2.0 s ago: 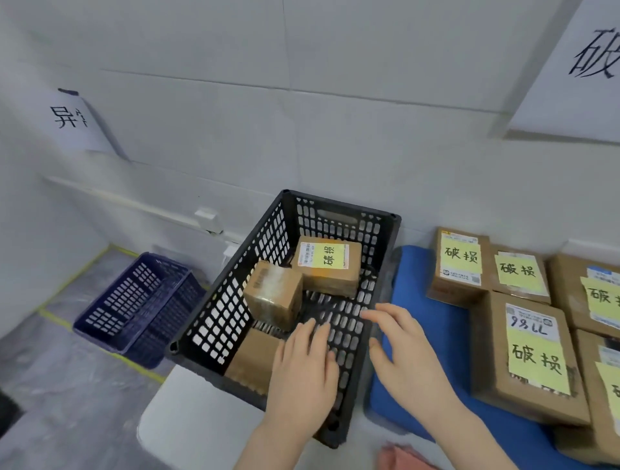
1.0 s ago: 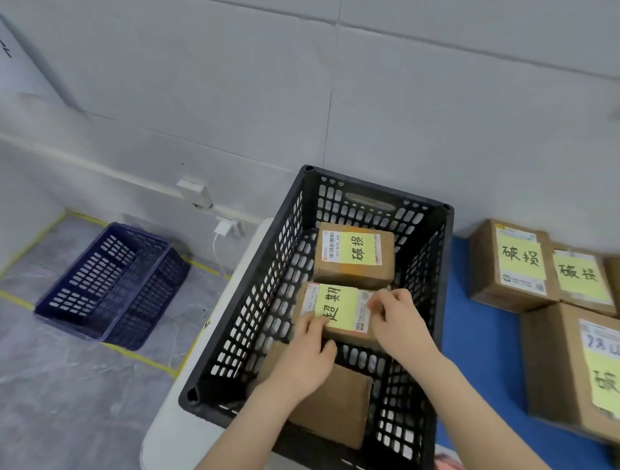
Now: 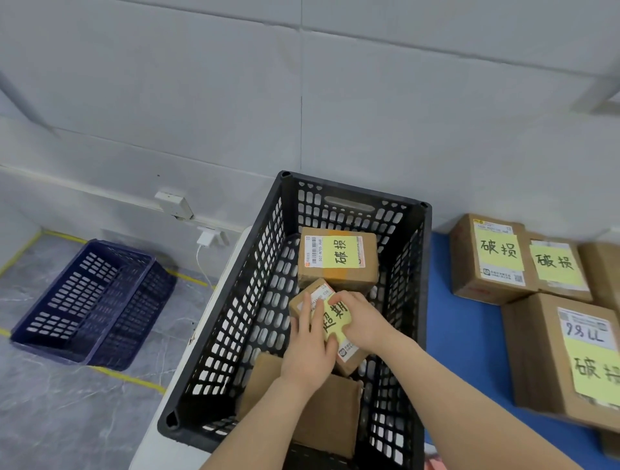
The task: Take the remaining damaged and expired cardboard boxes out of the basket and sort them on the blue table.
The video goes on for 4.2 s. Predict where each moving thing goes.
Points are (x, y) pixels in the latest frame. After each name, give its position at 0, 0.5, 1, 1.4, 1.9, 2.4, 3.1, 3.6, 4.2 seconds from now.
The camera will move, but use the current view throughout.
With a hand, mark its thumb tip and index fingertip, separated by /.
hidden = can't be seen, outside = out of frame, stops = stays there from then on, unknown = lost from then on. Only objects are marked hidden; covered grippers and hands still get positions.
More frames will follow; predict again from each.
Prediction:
small cardboard box labeled 超期: (329, 325) (325, 320) (328, 326) (320, 369) (378, 376) hidden hidden hidden outside
left hand: (333, 331)/(319, 296) (323, 330)/(314, 291) (316, 329)/(317, 282) (312, 360)/(319, 318) (347, 356)/(367, 299) outside unknown
right hand: (351, 325)/(330, 303) (345, 328)/(326, 296) (342, 332)/(332, 288) (329, 373)/(324, 329) (370, 369)/(374, 316) outside unknown

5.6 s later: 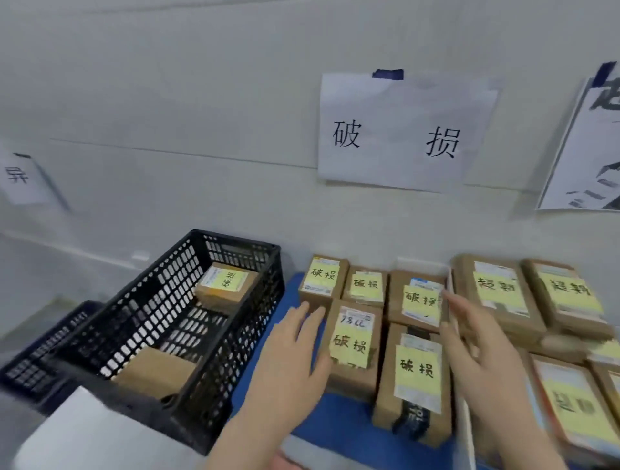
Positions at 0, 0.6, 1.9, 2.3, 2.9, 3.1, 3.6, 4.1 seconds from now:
orange-edged cardboard box labeled 破损: (226, 286) (226, 286) (226, 287) (209, 303) (178, 285) (162, 258) (256, 287) (287, 331)
left hand: (328, 341)/(320, 300) (152, 375)/(156, 341) (210, 299)/(211, 283) (201, 305)/(200, 281) (164, 288)/(178, 264) (137, 265)/(165, 239) (228, 293)/(255, 255) (271, 329)/(287, 301)
right hand: (441, 327)/(437, 295) (237, 371)/(221, 343) (232, 285)/(231, 271) (214, 309)/(218, 289) (172, 289)/(188, 264) (154, 271)/(169, 237) (246, 312)/(261, 269) (284, 347)/(294, 316)

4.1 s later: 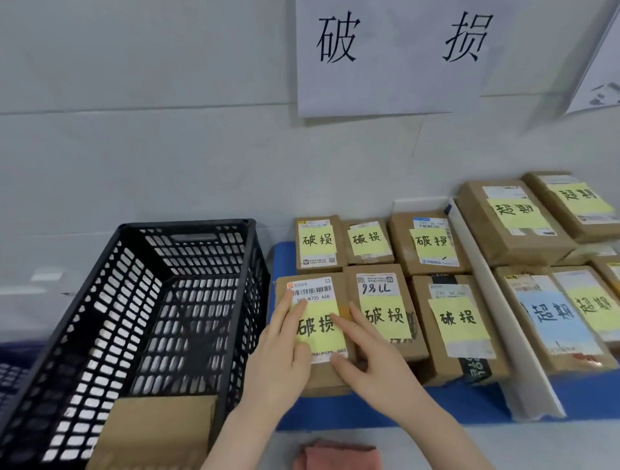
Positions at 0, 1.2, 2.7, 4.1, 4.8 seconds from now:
orange-edged cardboard box labeled 破损: (316, 329) (318, 311) (307, 313) stops
narrow cardboard box labeled 破损: (155, 433) (155, 433) (145, 438) (163, 390) (176, 366)
left hand: (300, 337)/(305, 294) (305, 315)/(303, 282) (96, 402)/(100, 392) (157, 346)/(160, 339) (155, 356)/(157, 330)
right hand: (329, 355)/(325, 312) (335, 327)/(321, 300) (165, 462)/(133, 433) (164, 408)/(163, 368) (193, 372)/(195, 328)

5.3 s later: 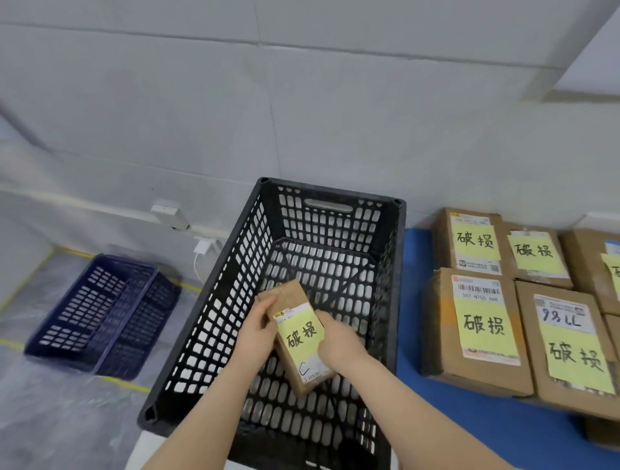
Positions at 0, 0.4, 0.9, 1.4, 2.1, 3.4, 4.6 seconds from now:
narrow cardboard box labeled 破损: (300, 335) (297, 325) (297, 324) (296, 289) (598, 315) outside outside
left hand: (278, 319)/(282, 295) (285, 336)/(293, 305) (287, 340)/(297, 298) (285, 304)/(296, 261) (570, 367)/(619, 256) outside outside
right hand: (324, 338)/(310, 317) (319, 347)/(304, 311) (299, 351)/(300, 300) (300, 325)/(310, 266) (568, 389)/outside outside outside

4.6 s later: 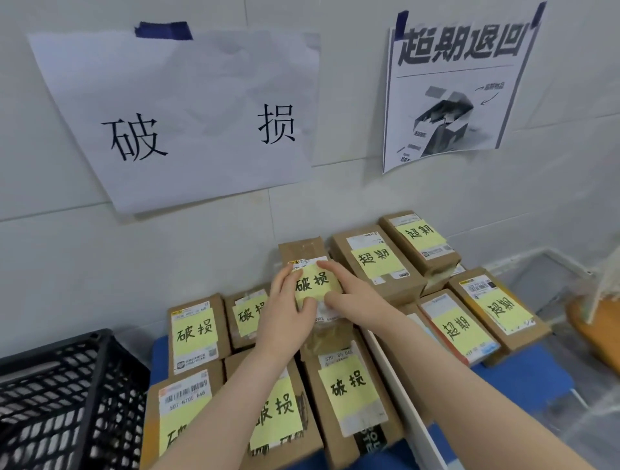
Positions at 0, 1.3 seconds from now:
left hand: (309, 296)/(301, 269) (319, 287)/(313, 257)
right hand: (328, 296)/(316, 259) (345, 287)/(326, 262)

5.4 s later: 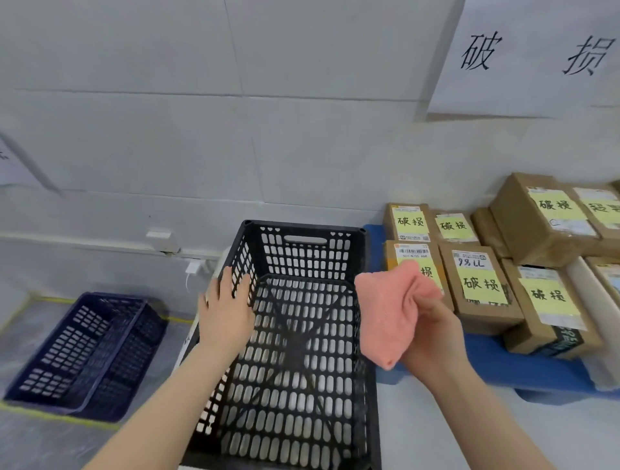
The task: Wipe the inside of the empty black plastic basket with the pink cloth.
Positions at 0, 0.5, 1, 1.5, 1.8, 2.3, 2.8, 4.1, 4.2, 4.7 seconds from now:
black plastic basket: (291, 349) (286, 345) (289, 331) (284, 310) (286, 311) (288, 309) (296, 314) (291, 310) (292, 309) (296, 309)
pink cloth: (390, 310) (342, 294) (325, 246) (242, 230) (240, 231) (248, 228) (294, 230) (255, 227) (259, 226) (341, 224)
left hand: (243, 310)/(240, 276) (211, 333)/(237, 296) (232, 267)/(231, 236) (230, 269)/(226, 234) (232, 256)/(231, 248) (230, 260)/(225, 228) (232, 258)/(229, 233) (232, 259)/(233, 238) stops
right hand: (407, 300)/(392, 286) (362, 281)/(345, 272) (324, 228)/(334, 230) (249, 237)/(236, 218) (241, 216)/(235, 211) (250, 232)/(242, 233) (310, 239)/(297, 219) (250, 233)/(242, 219) (268, 233)/(258, 223) (337, 230)/(338, 215)

